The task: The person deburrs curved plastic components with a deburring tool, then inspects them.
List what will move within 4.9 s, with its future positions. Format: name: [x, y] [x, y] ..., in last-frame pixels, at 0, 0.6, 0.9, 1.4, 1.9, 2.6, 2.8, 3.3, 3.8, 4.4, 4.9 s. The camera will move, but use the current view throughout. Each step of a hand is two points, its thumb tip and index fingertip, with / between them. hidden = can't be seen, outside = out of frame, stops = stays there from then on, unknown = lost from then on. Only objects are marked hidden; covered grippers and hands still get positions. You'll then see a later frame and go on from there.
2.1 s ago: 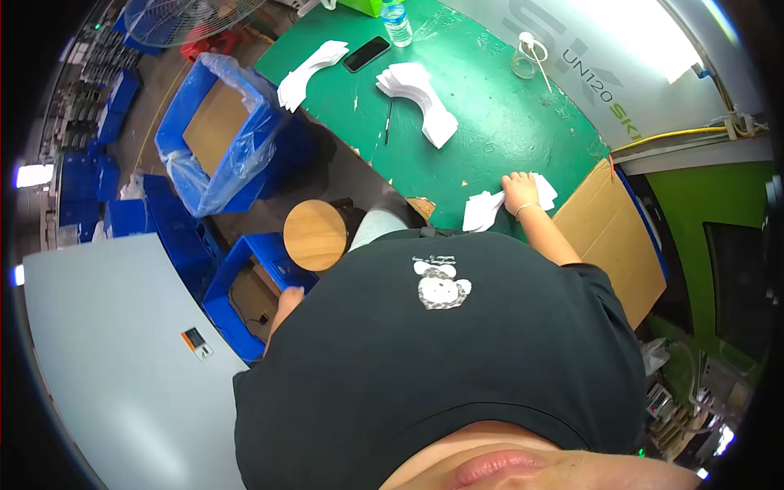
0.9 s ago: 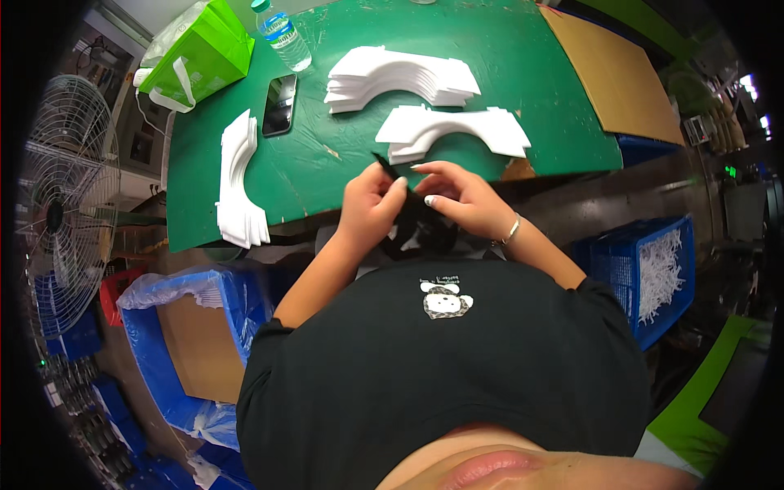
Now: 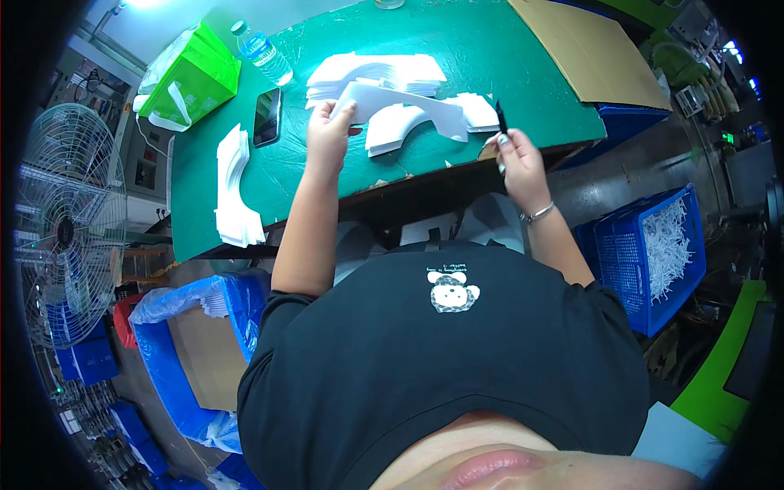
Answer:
black deburring tool: [502, 125] [497, 123] [494, 122] [468, 167] [470, 166] [453, 179] [456, 176] [470, 174] [459, 179] [463, 195] [469, 199]
white curved plastic part: [402, 103] [395, 146] [417, 176] [424, 184] [428, 188] [434, 197] [433, 194] [439, 205] [436, 207] [432, 216] [434, 226]
left hand: [353, 104]/[351, 106] [355, 142]/[371, 132] [392, 176]/[410, 165] [413, 194]/[428, 180] [422, 197]/[434, 183] [429, 207]/[439, 190] [430, 201]/[443, 188] [436, 216]/[446, 201] [430, 213]/[441, 200] [432, 226]/[445, 217] [434, 242]/[451, 232]
right hand: [497, 139]/[491, 142] [472, 143]/[459, 139] [498, 131]/[478, 119] [464, 172]/[450, 158] [469, 173]/[461, 163] [462, 185]/[449, 166] [463, 183]/[452, 164] [478, 184]/[464, 163] [470, 187]/[456, 169] [473, 203]/[454, 189] [478, 198]/[458, 194]

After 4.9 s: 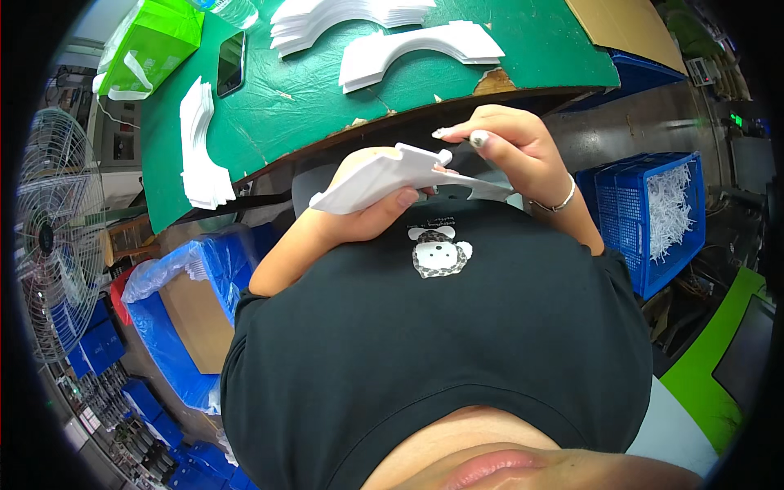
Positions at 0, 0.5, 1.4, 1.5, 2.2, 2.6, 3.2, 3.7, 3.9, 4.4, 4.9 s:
black deburring tool: [461, 143] [449, 148] [440, 102] [441, 103] [420, 154] [425, 150] [433, 145] [479, 69] [483, 39] [475, 51] [488, 64]
white curved plastic part: [416, 175] [409, 171] [342, 62] [341, 61] [390, 80] [437, 97] [369, 82] [320, 99] [340, 103] [367, 119] [350, 135]
left hand: [418, 194]/[439, 181] [411, 184]/[434, 169] [346, 60]/[381, 62] [348, 59]/[383, 63] [398, 73]/[423, 84] [446, 111]/[460, 113] [387, 69]/[402, 86] [338, 83]/[368, 55] [328, 98]/[355, 55] unknown
right hand: [473, 142]/[448, 137] [461, 154]/[437, 139] [433, 125]/[431, 122] [438, 119]/[432, 119] [415, 179]/[430, 169] [417, 206]/[433, 207] [419, 177]/[423, 166] [467, 79]/[459, 69] [476, 51]/[459, 52] [468, 58]/[434, 67] [465, 66]/[459, 92]

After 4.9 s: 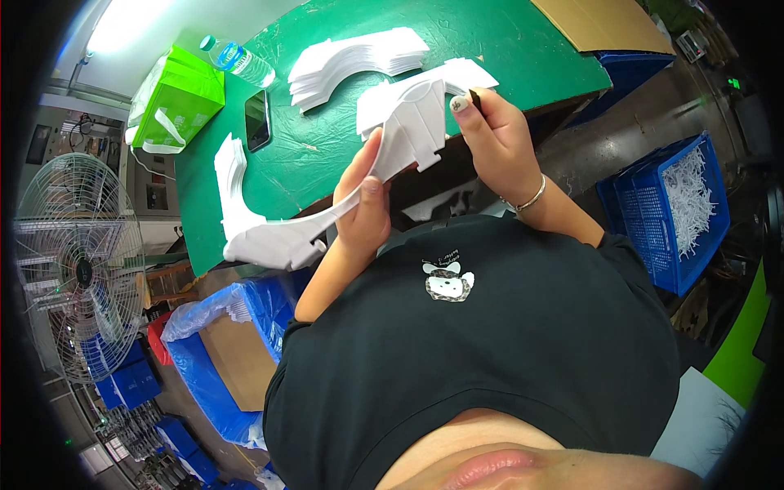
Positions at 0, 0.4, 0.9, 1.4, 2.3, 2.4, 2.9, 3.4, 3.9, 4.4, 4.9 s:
black deburring tool: [474, 99] [433, 128] [416, 142] [469, 104] [456, 115] [454, 116] [471, 144] [465, 117] [427, 99] [415, 111] [475, 79]
white curved plastic part: [370, 178] [378, 197] [376, 213] [362, 158] [368, 159] [365, 159] [364, 165] [329, 145] [369, 137] [377, 138] [394, 112]
left hand: [367, 182]/[374, 132] [401, 178]/[399, 134] [401, 175]/[399, 137] [322, 159]/[366, 120] [330, 158]/[374, 122] [330, 159]/[373, 123] [324, 160]/[371, 127] [317, 145]/[343, 131] [363, 135]/[390, 116] [372, 139]/[397, 122] [365, 149]/[371, 133]
right hand: [454, 106]/[456, 129] [416, 142]/[438, 149] [405, 152]/[427, 159] [440, 113]/[459, 118] [437, 126]/[460, 135] [437, 128]/[458, 134] [435, 165]/[469, 162] [433, 130]/[472, 139] [402, 112]/[432, 113] [398, 120]/[421, 123] [444, 86]/[470, 95]

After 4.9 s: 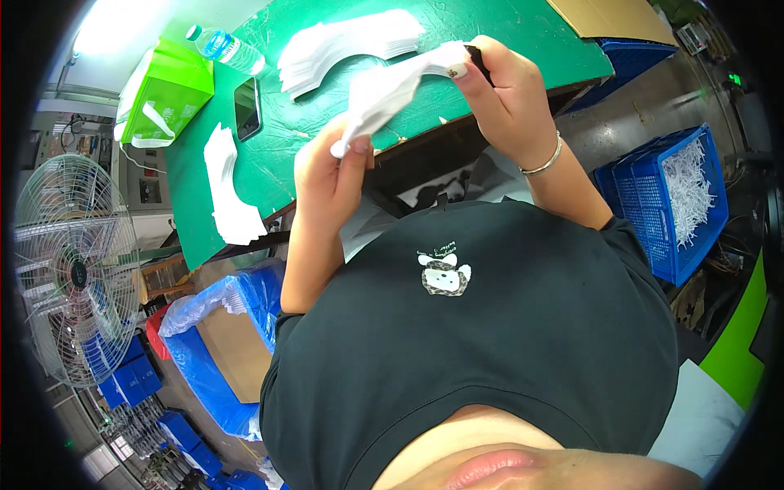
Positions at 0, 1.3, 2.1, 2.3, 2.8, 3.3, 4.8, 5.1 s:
black deburring tool: [478, 61] [484, 82] [406, 138] [426, 78] [454, 57] [451, 67] [430, 103] [425, 140]
white curved plastic part: [390, 96] [402, 133] [279, 155] [209, 172] [220, 186] stops
white curved plastic part: hidden hidden [400, 69] [400, 69] [407, 67] [400, 70] [394, 165] [394, 165]
left hand: [358, 135]/[364, 118] [356, 170]/[373, 131] [293, 151]/[254, 138] [216, 170]/[197, 156] [217, 180]/[202, 179] [352, 144]/[356, 135] [391, 170]/[407, 148] [394, 172]/[409, 151]
right hand: [444, 67]/[471, 78] [477, 90]/[488, 120] [394, 153]/[402, 148] [417, 91]/[420, 74] [443, 63]/[431, 50] [446, 69]/[442, 60] [441, 115]/[423, 98] [439, 138]/[416, 121]

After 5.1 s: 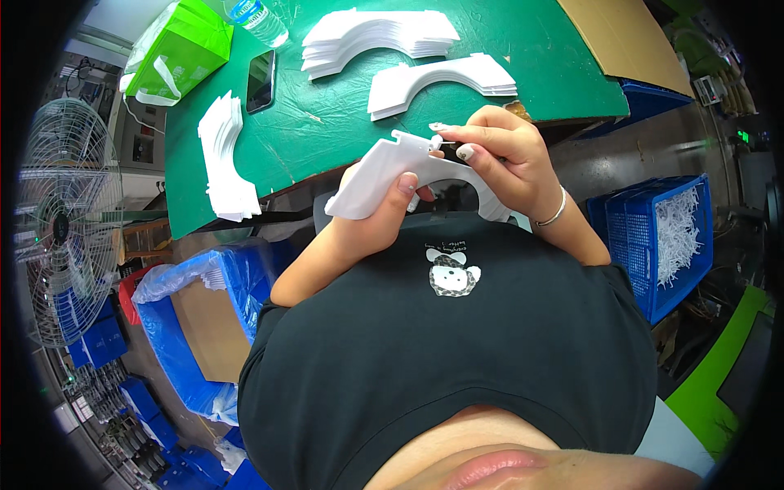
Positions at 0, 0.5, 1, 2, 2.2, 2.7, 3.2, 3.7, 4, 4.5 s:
black deburring tool: [451, 149] [463, 153] [447, 152] [434, 177] [461, 159] [451, 156] [441, 151] [504, 140] [483, 150] [443, 169]
white curved plastic part: [419, 169] [421, 174] [418, 174] [431, 223] [418, 202] [405, 178] [407, 174] [394, 153] [375, 129] [390, 99]
left hand: [414, 175]/[431, 157] [417, 186]/[435, 165] [415, 186]/[431, 169] [434, 241]/[448, 214] [421, 213]/[438, 193] [401, 186]/[416, 163] [405, 183]/[415, 164] [338, 153]/[364, 139] [365, 120]/[396, 108] [406, 99]/[428, 90]
right hand: [464, 150]/[446, 129] [477, 157]/[453, 139] [459, 152]/[444, 138] [450, 179]/[438, 167] [469, 159]/[453, 153] [466, 162]/[448, 139] [454, 155]/[443, 133] [496, 156]/[493, 150] [453, 168]/[462, 163] [444, 181]/[443, 183]

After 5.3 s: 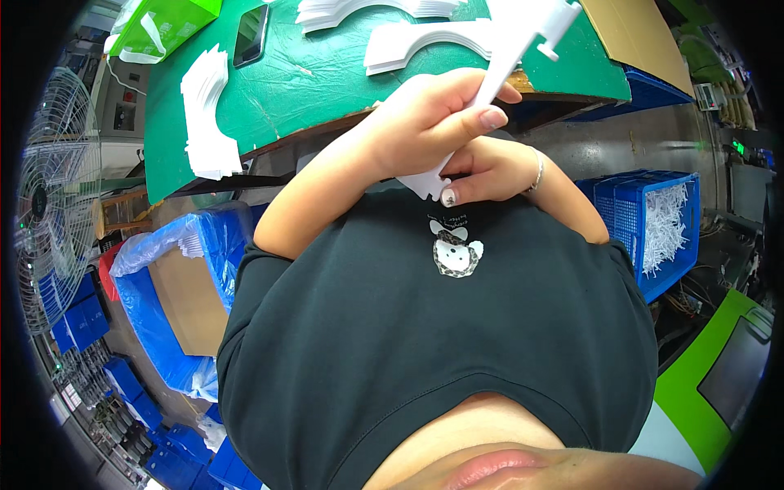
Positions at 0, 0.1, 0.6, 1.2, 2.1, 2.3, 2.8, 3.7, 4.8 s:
black deburring tool: [473, 100] [476, 97] [491, 85] [515, 41] [522, 58] [523, 59] [483, 73] [485, 56] [525, 51]
white curved plastic part: [492, 86] [493, 88] [316, 55] [398, 86] [406, 96] [390, 102] [403, 133] [395, 65] [425, 65]
left hand: [496, 112]/[507, 101] [492, 112]/[503, 100] [297, 53]/[317, 20] [341, 89]/[371, 96] [345, 98]/[374, 110] [341, 110]/[382, 112] [427, 142]/[438, 127] [379, 69]/[406, 79] [383, 93]/[402, 68]
right hand: [438, 198]/[437, 196] [446, 197]/[445, 204] [490, 73]/[471, 84] [500, 47]/[481, 61] [510, 67]/[484, 76] [506, 63]/[491, 79] [470, 80]/[466, 91] [460, 55]/[472, 67] [502, 54]/[500, 52]

